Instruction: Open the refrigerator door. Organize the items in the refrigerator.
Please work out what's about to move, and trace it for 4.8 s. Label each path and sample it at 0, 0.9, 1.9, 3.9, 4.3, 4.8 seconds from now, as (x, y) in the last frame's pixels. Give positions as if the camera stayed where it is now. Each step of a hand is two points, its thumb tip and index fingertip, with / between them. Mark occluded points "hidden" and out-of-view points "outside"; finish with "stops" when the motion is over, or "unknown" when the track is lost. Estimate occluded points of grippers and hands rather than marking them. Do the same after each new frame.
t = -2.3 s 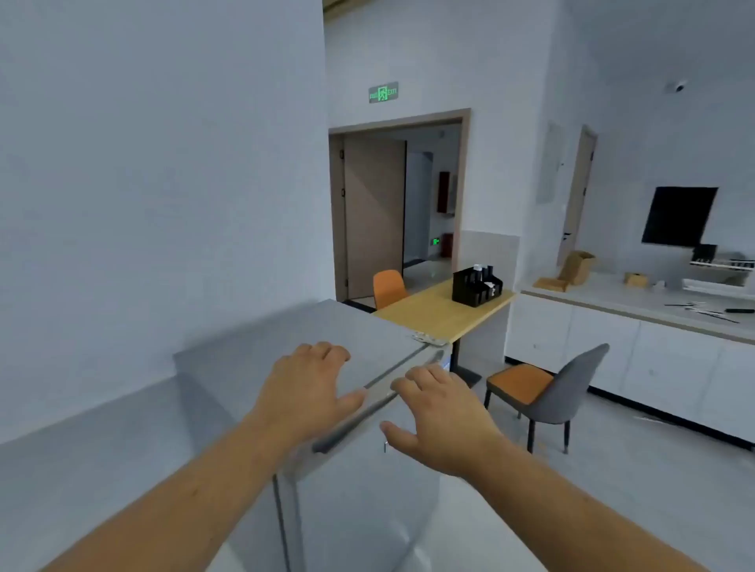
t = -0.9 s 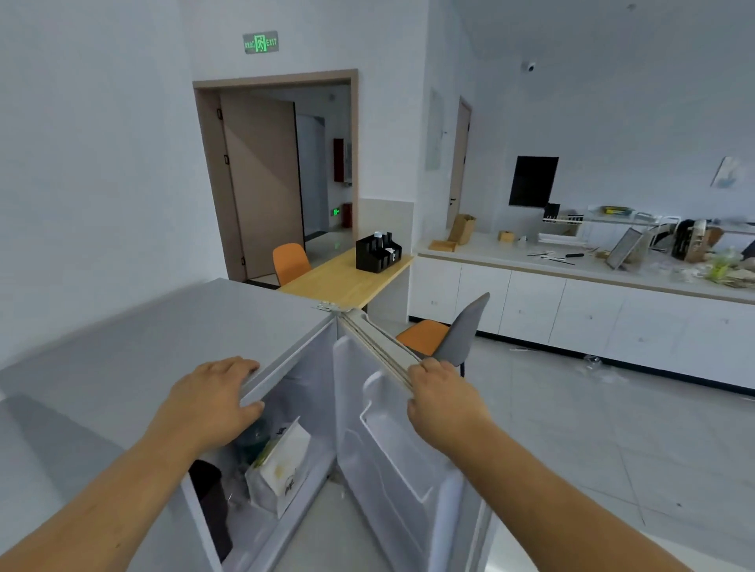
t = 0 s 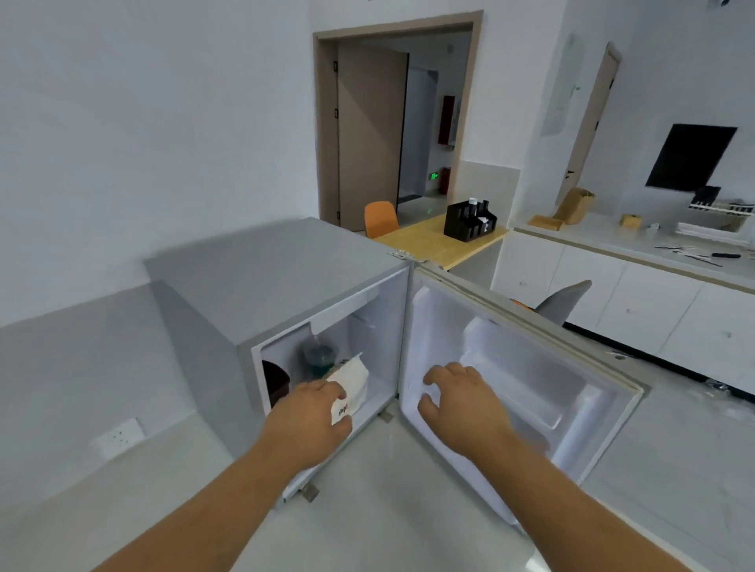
white carton with yellow label: (349, 386) (338, 375) (351, 352) stops
clear plastic cup: (317, 350) (317, 350) (317, 350) (326, 386) (338, 384) hidden
clear plastic cup: (301, 402) (301, 402) (301, 402) (301, 402) (318, 385) (339, 391)
left hand: (350, 415)/(344, 392) (337, 399)/(333, 400) (356, 396)/(356, 392) (314, 410)/(320, 413) (335, 384)/(314, 385) (347, 399)/(328, 387)
right hand: (425, 390)/(425, 376) (339, 373)/(341, 378) (360, 346)/(363, 332) (311, 393)/(313, 392) (345, 394)/(336, 399) (357, 389)/(347, 378)

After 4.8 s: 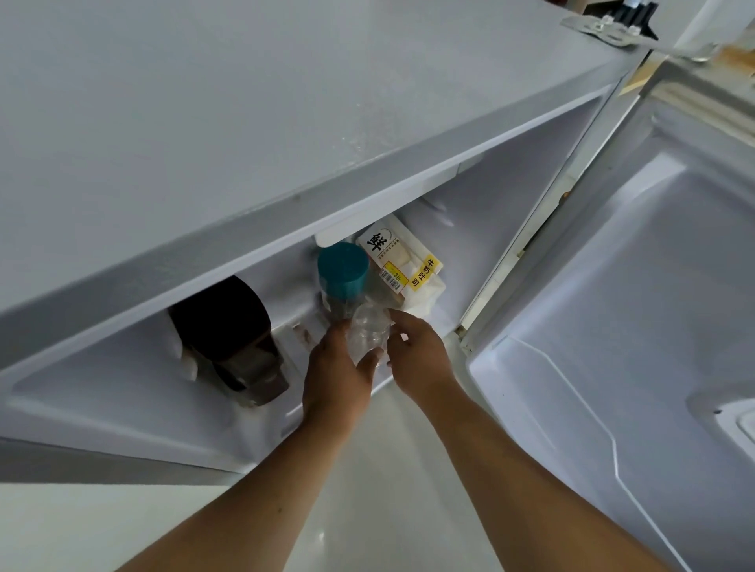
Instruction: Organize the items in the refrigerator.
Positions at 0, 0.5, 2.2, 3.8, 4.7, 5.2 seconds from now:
dark brown plastic container: (224, 324) (224, 324) (312, 309) (317, 314) stops
dark brown plastic container: (254, 381) (254, 381) (254, 381) (254, 381) (248, 349) (244, 336)
clear plastic cup: (368, 329) (335, 350) hidden hidden hidden hidden
left hand: (381, 350)/(350, 321) (316, 339)/(324, 342) (333, 373)/(302, 333) (309, 381)/(277, 375) (315, 383)/(288, 383) unknown
right hand: (399, 332)/(384, 309) (364, 302)/(354, 300) (325, 359)/(301, 318) (338, 334)/(346, 305) (365, 339)/(374, 299) (237, 370)/(219, 335)

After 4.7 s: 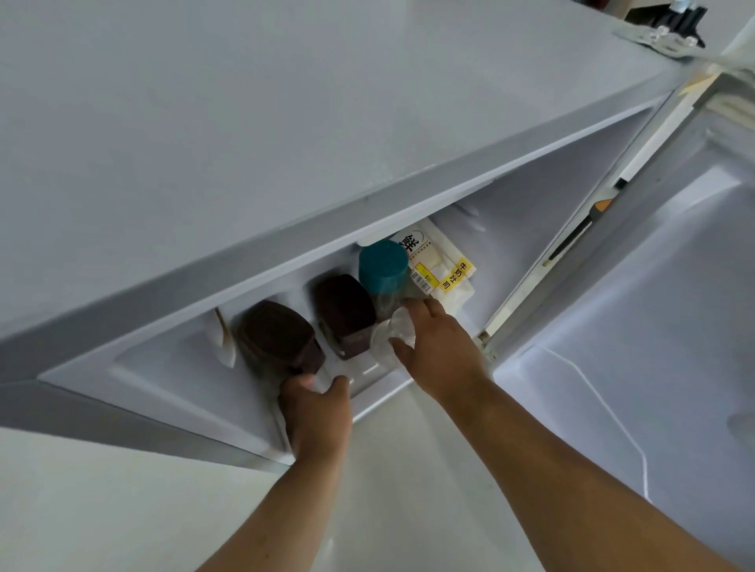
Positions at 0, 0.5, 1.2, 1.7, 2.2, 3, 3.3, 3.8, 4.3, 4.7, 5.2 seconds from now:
dark brown plastic container: (281, 341) (275, 328) (304, 342) stops
clear plastic cup: (393, 337) (394, 337) (398, 335) (440, 340) (447, 347) (459, 360) (456, 378) (478, 410) outside outside (186, 533)
clear plastic cup: hidden hidden hidden (403, 334) (412, 327) (416, 336) (417, 352) (423, 397) outside outside (114, 548)
right hand: (392, 338)/(403, 300) (270, 359)/(254, 326) (393, 342)/(411, 303) (438, 352)/(446, 316) (439, 360)/(452, 319) (454, 373)/(466, 329) (451, 389)/(464, 345) (478, 428)/(490, 377) outside/(367, 561) outside/(197, 556) (176, 561)/(196, 487)

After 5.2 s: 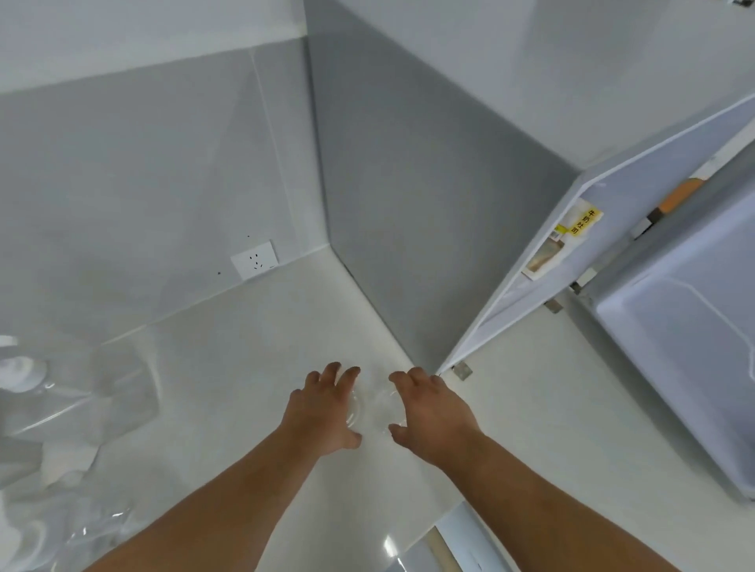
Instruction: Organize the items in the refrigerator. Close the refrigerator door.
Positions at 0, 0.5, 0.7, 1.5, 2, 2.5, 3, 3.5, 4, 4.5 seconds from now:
mini refrigerator door: (696, 318) (696, 318) (696, 318) (705, 324) (640, 309) (573, 279) (536, 283) (528, 287) (527, 287) (531, 278)
left hand: (360, 437)/(354, 367) (492, 418)/(467, 369) (660, 402)/(616, 322) (750, 103)/(704, 71) outside/(699, 65) outside/(685, 68) outside/(692, 69) (750, 72)/(695, 73) (754, 69)/(698, 70) outside
right hand: (390, 424)/(393, 376) (510, 407)/(517, 360) (682, 374)/(687, 313) outside outside outside outside/(742, 149) (751, 156)/(739, 155) (754, 149)/(734, 146) outside

